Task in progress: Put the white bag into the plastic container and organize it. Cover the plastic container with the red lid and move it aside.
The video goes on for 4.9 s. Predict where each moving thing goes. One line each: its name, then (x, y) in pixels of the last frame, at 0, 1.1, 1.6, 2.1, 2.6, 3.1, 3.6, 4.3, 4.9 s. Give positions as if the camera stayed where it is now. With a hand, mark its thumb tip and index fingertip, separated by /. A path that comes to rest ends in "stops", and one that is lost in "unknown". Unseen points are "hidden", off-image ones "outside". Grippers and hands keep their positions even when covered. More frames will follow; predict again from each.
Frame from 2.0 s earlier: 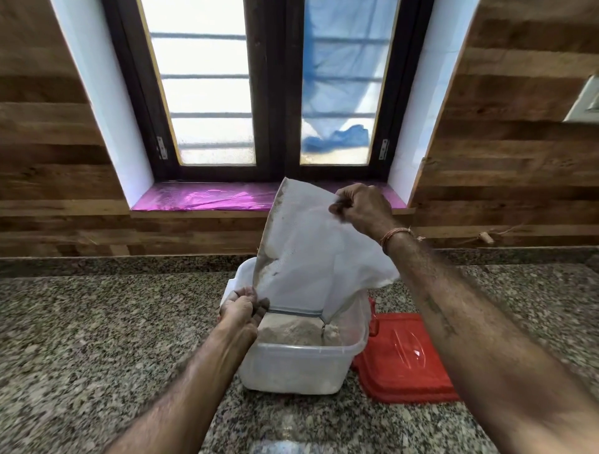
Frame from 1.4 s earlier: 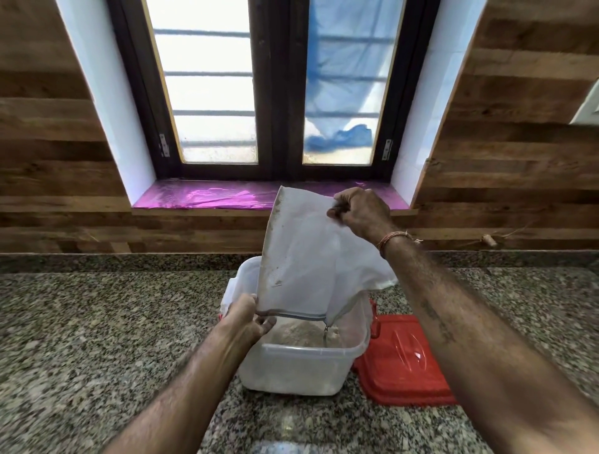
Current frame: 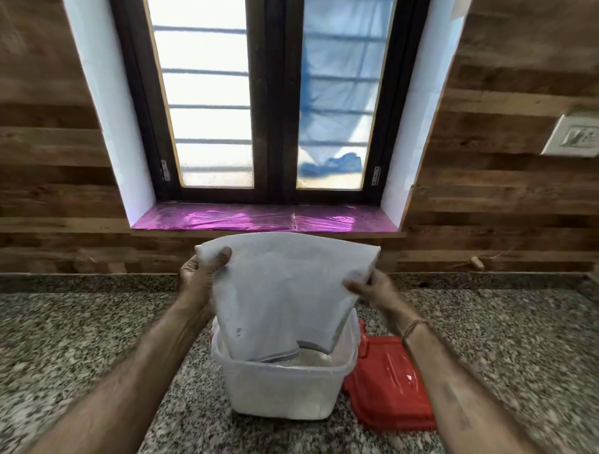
white plastic zip bag: (285, 292) (288, 282) (252, 259) (109, 348) (115, 411) (111, 394) stops
left hand: (232, 252)/(225, 251) (235, 305)/(230, 293) (182, 254)/(174, 255) (17, 369)/(3, 374) (29, 420)/(5, 422) (108, 307)/(93, 295) (314, 299)/(295, 278) (372, 323)/(346, 307) (373, 321)/(355, 315)
right hand: (344, 285)/(348, 278) (337, 290)/(333, 286) (307, 249)/(302, 248) (166, 308)/(170, 307) (186, 386)/(193, 371) (155, 310)/(165, 292) (338, 291)/(347, 280) (407, 382)/(442, 359) (434, 363)/(447, 363)

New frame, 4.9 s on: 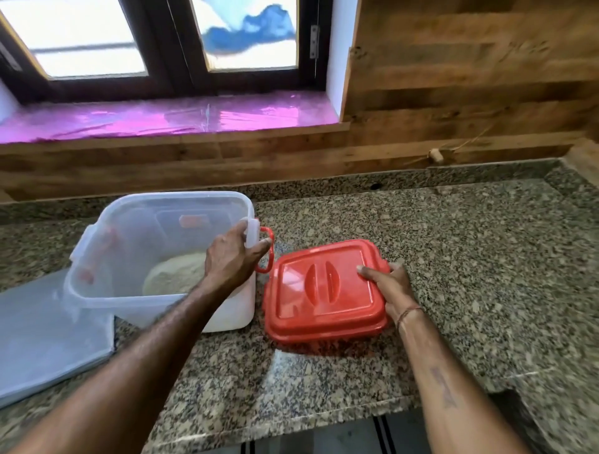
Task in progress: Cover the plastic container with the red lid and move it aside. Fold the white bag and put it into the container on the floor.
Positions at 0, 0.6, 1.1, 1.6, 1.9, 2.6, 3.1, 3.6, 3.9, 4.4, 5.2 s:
white plastic zip bag: (47, 335) (47, 335) (47, 335) (47, 335) (47, 335) (47, 335) (47, 335) (47, 335) (47, 335) (47, 335) (73, 332)
translucent plastic container with flour: (167, 262) (167, 262) (167, 262) (167, 262) (167, 262) (167, 262) (189, 252) (210, 225) (211, 225) (224, 213) (224, 213)
red lid: (325, 290) (295, 216) (166, 236) (168, 243) (162, 243) (166, 243) (181, 192) (199, 169) (198, 168) stops
left hand: (271, 237)/(256, 231) (234, 180)/(222, 173) (95, 215)/(104, 226) (100, 221)/(110, 243) (95, 225)/(69, 228) (86, 226)/(87, 229) (124, 184)/(125, 204) (149, 158)/(148, 180) (147, 153)/(147, 176) (38, 283)/(5, 291) outside
right hand: (355, 272)/(373, 269) (351, 209)/(369, 208) (213, 218)/(240, 213) (199, 224)/(251, 234) (213, 220)/(255, 228) (227, 220)/(254, 213) (228, 178)/(239, 189) (239, 155)/(248, 164) (237, 152)/(247, 164) (99, 263)/(114, 230) (72, 341)/(94, 336)

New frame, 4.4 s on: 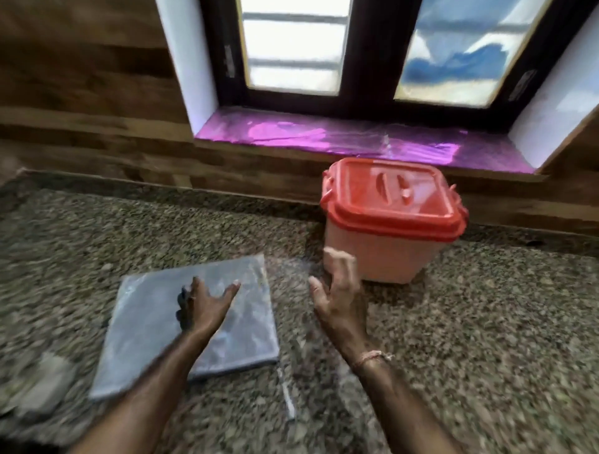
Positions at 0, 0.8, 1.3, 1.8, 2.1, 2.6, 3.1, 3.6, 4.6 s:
white plastic zip bag: (183, 323) (227, 325) (239, 368) (240, 379) (229, 358) (229, 332) (240, 363) (249, 371) (245, 365)
left hand: (237, 280)/(200, 278) (180, 375)/(156, 359) (181, 329)/(166, 324) (176, 374)/(172, 376) (164, 340)/(158, 350) (159, 368)/(154, 385) (223, 401)/(208, 357) (220, 361)/(208, 365) (219, 396)/(207, 397)
right hand: (313, 281)/(328, 251) (242, 340)/(253, 338) (275, 334)/(279, 337) (282, 349)/(288, 361) (281, 327)/(281, 341) (284, 329)/(293, 343) (289, 361)/(289, 361) (276, 366)/(272, 371) (288, 374)/(298, 374)

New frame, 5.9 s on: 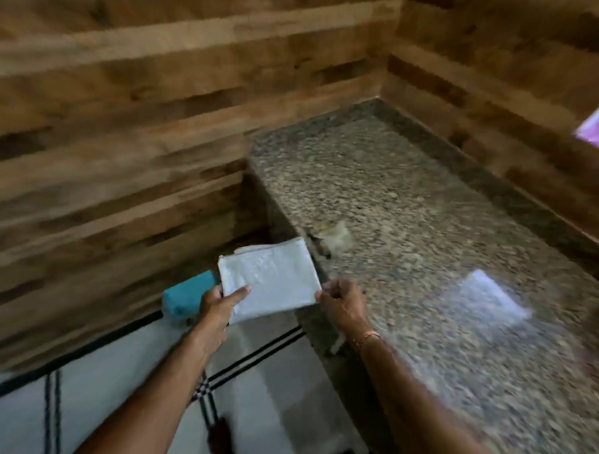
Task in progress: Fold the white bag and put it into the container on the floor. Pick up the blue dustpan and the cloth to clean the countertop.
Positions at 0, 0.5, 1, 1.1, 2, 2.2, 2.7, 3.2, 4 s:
white plastic zip bag: (270, 279) (137, 305) (158, 311) (158, 312) (186, 302) (186, 306) hidden hidden hidden
blue dustpan: (189, 296) (189, 296) (189, 296) (189, 296) (233, 291) (227, 298) (214, 287) (241, 301) (306, 331)
left hand: (252, 289)/(246, 284) (123, 317)/(120, 318) (150, 321)/(148, 326) (151, 322)/(149, 327) (183, 311)/(176, 312) (177, 313)/(168, 313) (166, 286)/(156, 279) (191, 280)/(189, 261) (310, 262)/(307, 243)
right hand: (317, 296)/(325, 296) (192, 306)/(198, 308) (186, 324)/(207, 321) (187, 325)/(206, 324) (228, 322)/(229, 322) (226, 325)/(229, 328) (213, 309)/(217, 317) (220, 344)/(224, 348) (280, 374)/(280, 373)

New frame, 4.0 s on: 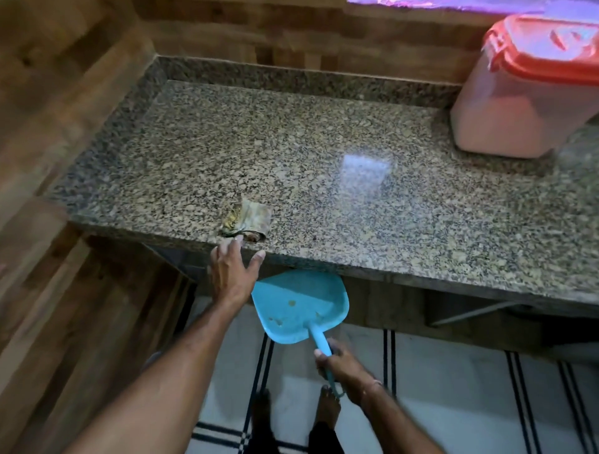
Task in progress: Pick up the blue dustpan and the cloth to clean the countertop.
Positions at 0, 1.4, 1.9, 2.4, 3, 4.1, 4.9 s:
blue dustpan: (300, 307) (393, 320) (451, 322) (476, 318) (488, 316) (516, 322) (529, 332)
small crumpled cloth: (247, 220) (420, 249) (419, 233) (394, 199) (431, 180) (557, 210) (591, 254)
left hand: (260, 252)/(238, 240) (422, 253)/(417, 235) (423, 238)/(410, 227) (396, 205)/(388, 206) (429, 180)/(422, 180) (570, 205)/(557, 218) outside/(591, 257)
right hand: (320, 357)/(318, 357) (384, 370)/(381, 365) (453, 377)/(450, 369) (475, 367)/(469, 360) (489, 364)/(484, 358) (507, 373)/(505, 370) (514, 386)/(512, 383)

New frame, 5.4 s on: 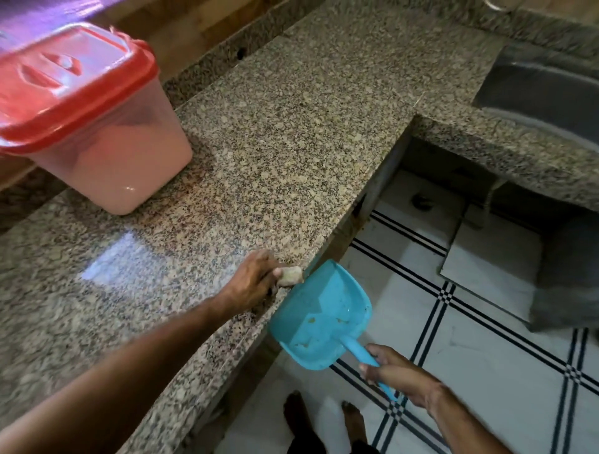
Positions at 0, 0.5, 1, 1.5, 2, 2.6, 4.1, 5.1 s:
blue dustpan: (321, 316) (320, 308) (329, 325) (320, 313) (316, 319) (324, 319) (314, 324) (328, 327)
small crumpled cloth: (288, 275) (216, 296) (272, 269) (256, 263) (291, 272) (317, 298) (258, 288) (312, 309)
left hand: (282, 269)/(282, 277) (208, 294)/(216, 305) (267, 280)/(261, 275) (246, 265)/(246, 273) (281, 271)/(281, 271) (311, 303)/(307, 283) (255, 293)/(247, 287) (315, 306)/(307, 321)
right hand: (360, 369)/(356, 363) (362, 350)/(356, 345) (378, 357)/(371, 353) (368, 337)/(357, 331) (360, 340)/(352, 337) (356, 349)/(348, 342) (359, 351)/(349, 345) (358, 373)/(351, 367)

